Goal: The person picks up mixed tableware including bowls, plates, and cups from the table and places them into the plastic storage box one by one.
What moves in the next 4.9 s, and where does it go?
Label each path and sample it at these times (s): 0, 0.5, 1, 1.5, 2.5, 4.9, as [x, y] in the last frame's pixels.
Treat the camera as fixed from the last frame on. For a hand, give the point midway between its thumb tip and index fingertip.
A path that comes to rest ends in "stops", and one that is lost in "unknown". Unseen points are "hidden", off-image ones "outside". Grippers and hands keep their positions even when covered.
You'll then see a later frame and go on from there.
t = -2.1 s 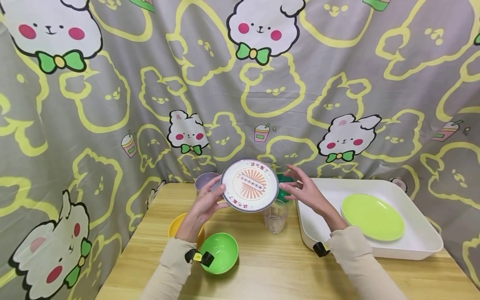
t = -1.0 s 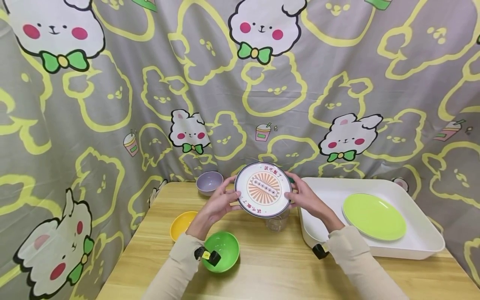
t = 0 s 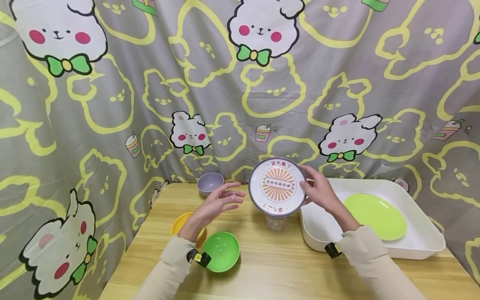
white plate with orange sunburst pattern: [277, 187] [296, 180] [318, 175] [341, 182] [370, 197] hidden
yellow bowl: [185, 227] [185, 227] [185, 227] [185, 227] [187, 226] [182, 213]
left hand: [238, 192] [223, 197] [206, 202] [196, 210] [182, 220] [176, 213]
right hand: [301, 175] [319, 169] [339, 162] [358, 166] [387, 177] unknown

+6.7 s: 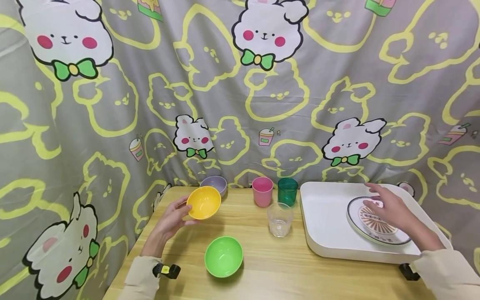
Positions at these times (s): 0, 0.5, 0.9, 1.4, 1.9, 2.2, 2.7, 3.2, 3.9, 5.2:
yellow bowl: [203, 203] [212, 203] [220, 201] [228, 201] [235, 202] [240, 202] [250, 203] [259, 206] [266, 208] [292, 197]
left hand: [192, 202] [201, 201] [209, 200] [217, 200] [223, 199] [228, 199] [237, 200] [246, 201] [253, 202] [248, 214]
right hand: [368, 195] [355, 192] [346, 192] [333, 191] [323, 191] [312, 192] [293, 196] [283, 199] [280, 202] [307, 190]

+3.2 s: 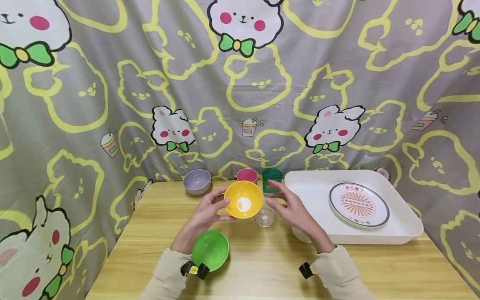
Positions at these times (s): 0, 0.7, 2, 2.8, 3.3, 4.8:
yellow bowl: [243, 199] [251, 201] [277, 187] [303, 184] [306, 183] [304, 188]
green bowl: [211, 251] [211, 251] [211, 251] [211, 251] [211, 251] [209, 241]
left hand: [230, 195] [238, 196] [232, 208] [218, 228] [213, 236] [204, 232]
right hand: [267, 191] [265, 195] [291, 181] [312, 173] [314, 171] [319, 184]

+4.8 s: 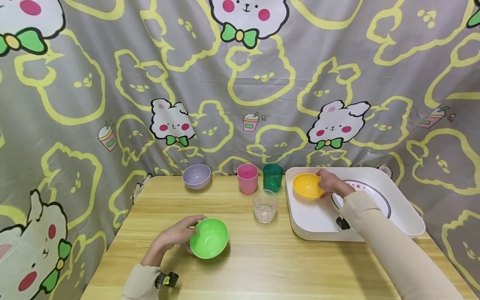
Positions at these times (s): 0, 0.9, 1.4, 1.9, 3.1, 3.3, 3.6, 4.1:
yellow bowl: [308, 187] [309, 187] [322, 189] stops
green bowl: [209, 238] [211, 217] [212, 204] [215, 197] [236, 185] [241, 186] [248, 188] [256, 189]
left hand: [204, 229] [201, 209] [198, 199] [202, 195] [222, 183] [227, 183] [234, 183] [242, 183]
right hand: [321, 182] [321, 179] [320, 173] [317, 167] [293, 169] [287, 171] [281, 174] [273, 180]

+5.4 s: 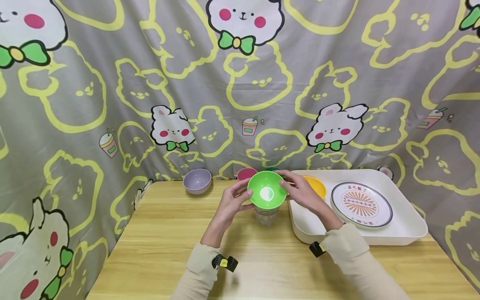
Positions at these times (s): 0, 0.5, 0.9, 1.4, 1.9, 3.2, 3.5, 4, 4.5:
green bowl: [268, 190] [284, 181] [299, 181] [311, 185] [310, 188] [309, 191] [309, 192] [316, 193] [316, 193]
left hand: [252, 186] [237, 186] [221, 187] [203, 185] [192, 180] [186, 189] [186, 191] [188, 190] [190, 188]
right hand: [277, 178] [294, 168] [307, 166] [317, 169] [323, 173] [324, 182] [322, 180] [322, 175] [318, 173]

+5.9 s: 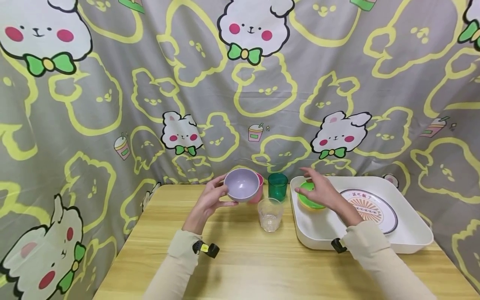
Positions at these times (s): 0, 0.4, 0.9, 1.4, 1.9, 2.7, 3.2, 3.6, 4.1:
purple bowl: [241, 184] [251, 185] [258, 186] [267, 186] [274, 186] [285, 186] [302, 184] [312, 183] [318, 187]
left hand: [229, 184] [240, 185] [246, 185] [254, 185] [261, 185] [268, 189] [267, 203] [268, 208] [271, 211]
right hand: [299, 180] [295, 180] [286, 180] [283, 181] [288, 182] [298, 177] [314, 174] [324, 173] [331, 178]

